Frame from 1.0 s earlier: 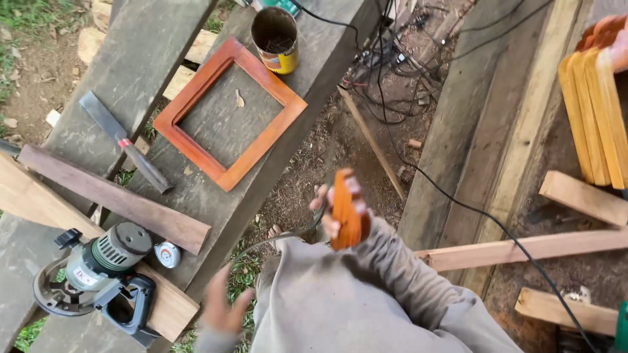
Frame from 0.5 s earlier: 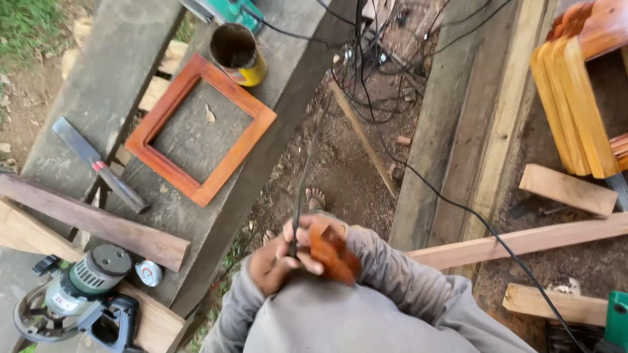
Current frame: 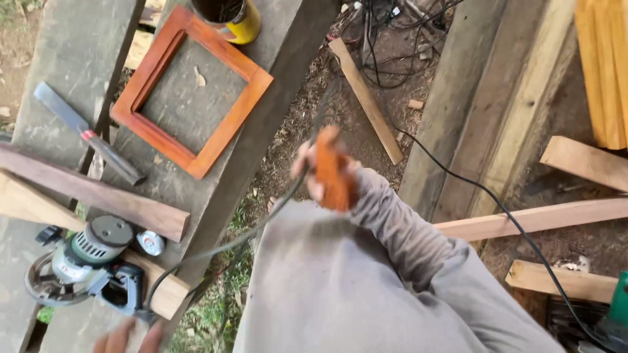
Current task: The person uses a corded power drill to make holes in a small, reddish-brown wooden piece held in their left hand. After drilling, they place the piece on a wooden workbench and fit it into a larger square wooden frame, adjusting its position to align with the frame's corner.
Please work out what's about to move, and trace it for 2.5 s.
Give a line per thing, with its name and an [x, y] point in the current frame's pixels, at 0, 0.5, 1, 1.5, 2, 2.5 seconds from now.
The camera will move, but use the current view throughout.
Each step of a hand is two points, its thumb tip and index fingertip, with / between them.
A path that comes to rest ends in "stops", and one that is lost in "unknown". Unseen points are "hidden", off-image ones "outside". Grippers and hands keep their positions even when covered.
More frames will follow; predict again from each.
carved reddish-orange wooden pieces: [333, 172] [354, 131] [328, 255] [376, 155] [348, 193] [343, 196]
dark gray power cord: [270, 216] [250, 230] [277, 251] [249, 241] [279, 231] [297, 218]
left hand: outside/[147, 329] [178, 336]/[180, 321] [291, 278]/[285, 252] outside [250, 269]/[252, 268] [253, 234]/[246, 215]
right hand: [329, 155]/[319, 144] [333, 121]/[332, 123] [293, 244]/[286, 249] [352, 132]/[338, 140] [322, 176]/[304, 187] [344, 182]/[318, 175]

